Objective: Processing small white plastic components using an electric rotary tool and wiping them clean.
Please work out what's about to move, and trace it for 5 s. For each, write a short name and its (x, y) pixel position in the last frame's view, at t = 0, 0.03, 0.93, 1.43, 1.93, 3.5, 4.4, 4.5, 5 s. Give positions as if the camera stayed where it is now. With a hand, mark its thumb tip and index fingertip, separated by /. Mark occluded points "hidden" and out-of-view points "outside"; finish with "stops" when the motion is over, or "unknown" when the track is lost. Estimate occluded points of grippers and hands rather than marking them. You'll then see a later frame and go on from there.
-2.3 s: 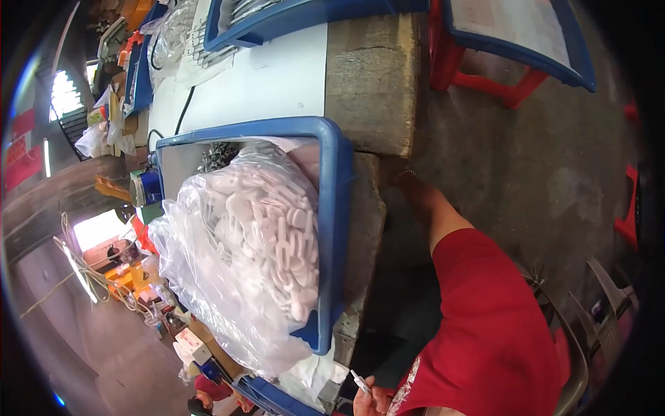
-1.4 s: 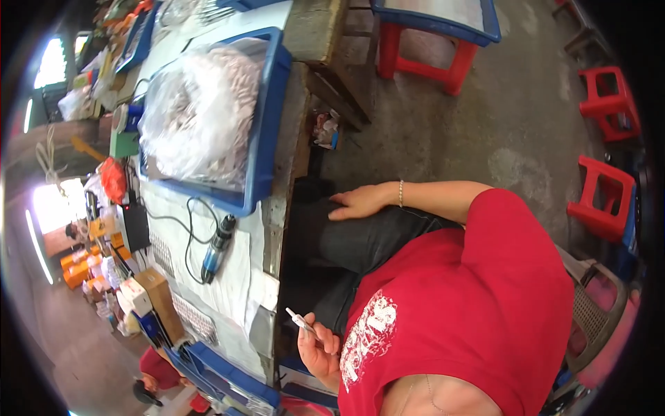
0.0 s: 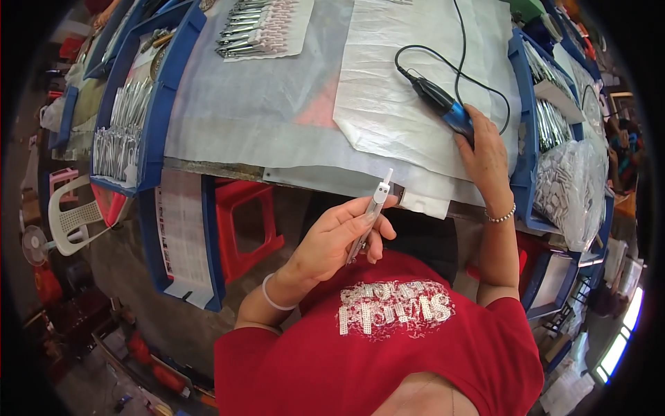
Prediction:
blue and black electric rotary tool: (449, 110) (448, 110) (539, 195) (527, 211) (510, 207) (489, 209) (514, 220) (515, 216) (516, 209)
metal compass with white plastic head: (371, 214) (370, 214) (246, 35) (250, 19) (251, 26) hidden hidden hidden hidden
left hand: (369, 214)/(392, 201) (368, 213)/(390, 200) (252, 46)/(253, 37) (253, 20)/(259, 16) (254, 26)/(260, 23) (496, 415)/(503, 414) (381, 0)/outside (381, 0)/outside (382, 11)/(379, 5)
right hand: (464, 137)/(469, 109) (464, 136)/(469, 107) (531, 222)/(519, 156) (514, 244)/(507, 193) (495, 242)/(481, 191) (480, 223)/(467, 190) (507, 234)/(493, 199) (508, 229)/(494, 196) (505, 225)/(494, 190)

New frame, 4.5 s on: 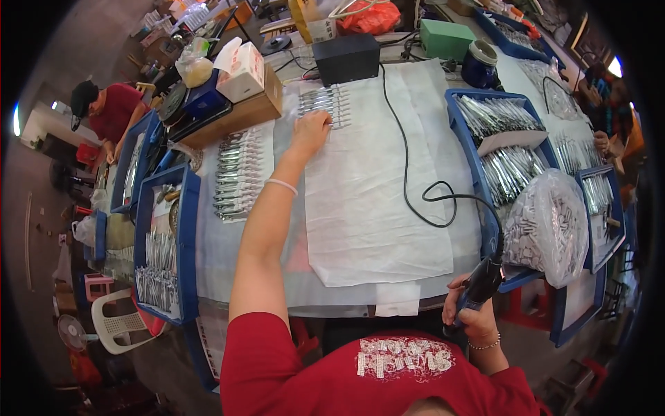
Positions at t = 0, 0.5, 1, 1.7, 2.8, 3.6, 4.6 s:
blue and black electric rotary tool: (476, 294) (473, 290) (464, 320) (448, 321) (420, 354) (401, 349) (401, 347)
metal compass with white plastic head: (330, 126) (332, 132) (365, 266) (394, 329) (399, 318) stops
left hand: (329, 124)/(328, 122) (334, 134)/(330, 128) (368, 267)/(370, 263) (391, 314)/(407, 325) (401, 319)/(413, 322) stops
right hand: (462, 314)/(453, 284) (456, 313)/(450, 280) (445, 343)/(443, 304) (420, 339)/(425, 310) (411, 384)/(426, 345) (385, 372)/(400, 348) (385, 368)/(399, 345)

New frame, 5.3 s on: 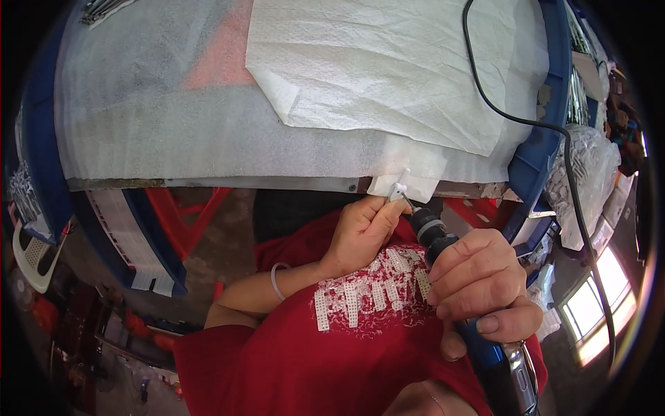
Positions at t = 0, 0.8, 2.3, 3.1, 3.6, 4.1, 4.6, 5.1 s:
blue and black electric rotary tool: (480, 324) (488, 320) (488, 322) (558, 294) (537, 217) (534, 206) (544, 215) (545, 218)
metal compass with white plastic head: (393, 198) (395, 197) (393, 198) (381, 210) (413, 244) (427, 223) (408, 218) (387, 226)
left hand: (399, 205)/(409, 214) (400, 204)/(410, 214) (400, 204)/(409, 215) (377, 186)/(405, 212) (406, 203)/(444, 228) (422, 188)/(449, 209) (413, 231)/(415, 206) (391, 235)/(391, 232)
right hand: (431, 350)/(489, 326) (448, 354)/(506, 323) (449, 354)/(512, 321) (523, 319)/(576, 250) (513, 219)/(524, 177) (508, 211)/(517, 168) (515, 215)/(521, 167) (519, 217)/(525, 166)

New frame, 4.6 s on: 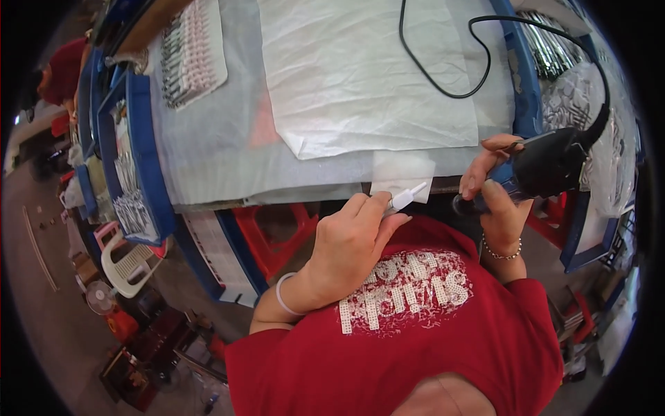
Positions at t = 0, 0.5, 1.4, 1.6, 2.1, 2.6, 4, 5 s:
blue and black electric rotary tool: (523, 175) (516, 175) (485, 156) (487, 155) (477, 160) (465, 149) (511, 195) (473, 196)
metal compass with white plastic head: (390, 208) (377, 217) (329, 219) (272, 183) (169, 68) (181, 69) hidden hidden
metal compass with white plastic head: hidden hidden hidden hidden outside outside outside (398, 215)
left hand: (399, 219)/(391, 198) (376, 221)/(385, 223) (331, 213)/(356, 220) (274, 180)/(288, 161) (175, 62)/(173, 57) (183, 63)/(187, 58) outside (392, 193)/(417, 210)
right hand: (478, 182)/(485, 139) (476, 182)/(482, 136) (446, 166)/(453, 122) (445, 165)/(453, 123) (431, 176)/(445, 130) (422, 172)/(434, 127) (466, 205)/(481, 160) (432, 212)/(441, 175)

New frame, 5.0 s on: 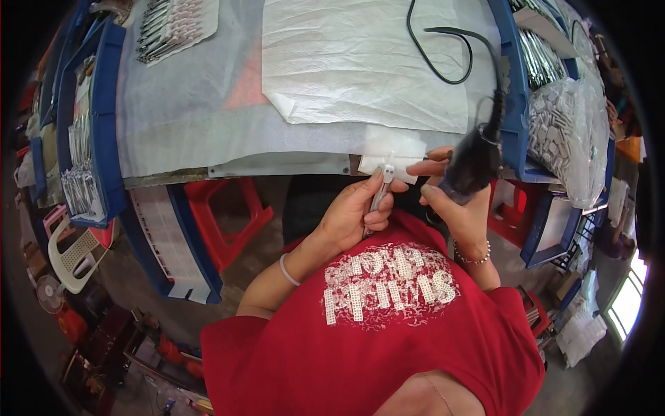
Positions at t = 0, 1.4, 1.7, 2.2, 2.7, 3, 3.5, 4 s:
blue and black electric rotary tool: (465, 175) (508, 208) (465, 250) (447, 243) (430, 229) (425, 231) (452, 232) (445, 232)
metal compass with white plastic head: (378, 196) (393, 186) stops
left hand: (375, 171)/(400, 190) (396, 185)/(409, 193) (395, 185)/(408, 193) (396, 187)/(405, 198) (400, 191)/(406, 202) (398, 191)/(402, 205) (399, 187)/(409, 197) (398, 190)/(409, 197)
right hand: (424, 189)/(433, 153) (471, 231)/(497, 168) (429, 289)/(481, 240) (410, 281)/(456, 238) (391, 259)/(432, 217) (387, 255)/(427, 209) (430, 278)/(470, 213) (411, 268)/(448, 217)

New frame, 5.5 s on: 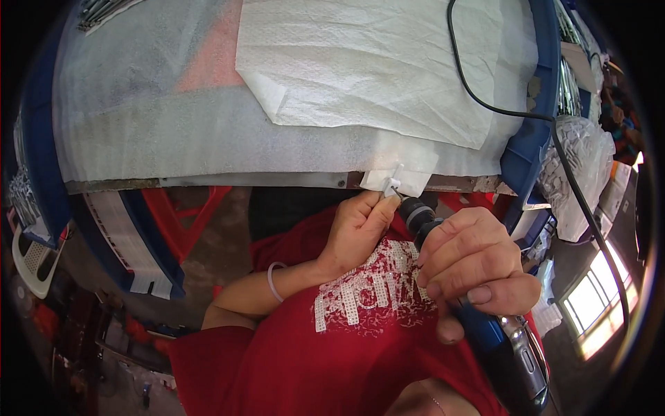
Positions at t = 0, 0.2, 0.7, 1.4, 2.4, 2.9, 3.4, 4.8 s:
blue and black electric rotary tool: (476, 310) (487, 306) (486, 307) (531, 214) (514, 167) (564, 155) (512, 169) (512, 173)
metal compass with white plastic head: (388, 193) (388, 192) (387, 193) (377, 213) hidden hidden hidden hidden
left hand: (396, 199)/(402, 209) (394, 200)/(401, 211) (394, 200)/(402, 209) (372, 186)/(405, 216) (396, 168)/(407, 166) (424, 177)/(430, 172) (404, 188)/(408, 177) unknown
right hand: (433, 340)/(484, 297) (446, 338)/(498, 296) (446, 337)/(499, 296) (493, 231)/(497, 166) (496, 211)/(483, 165) (508, 198)/(501, 178) (490, 195)/(488, 155) (477, 196)/(479, 147)

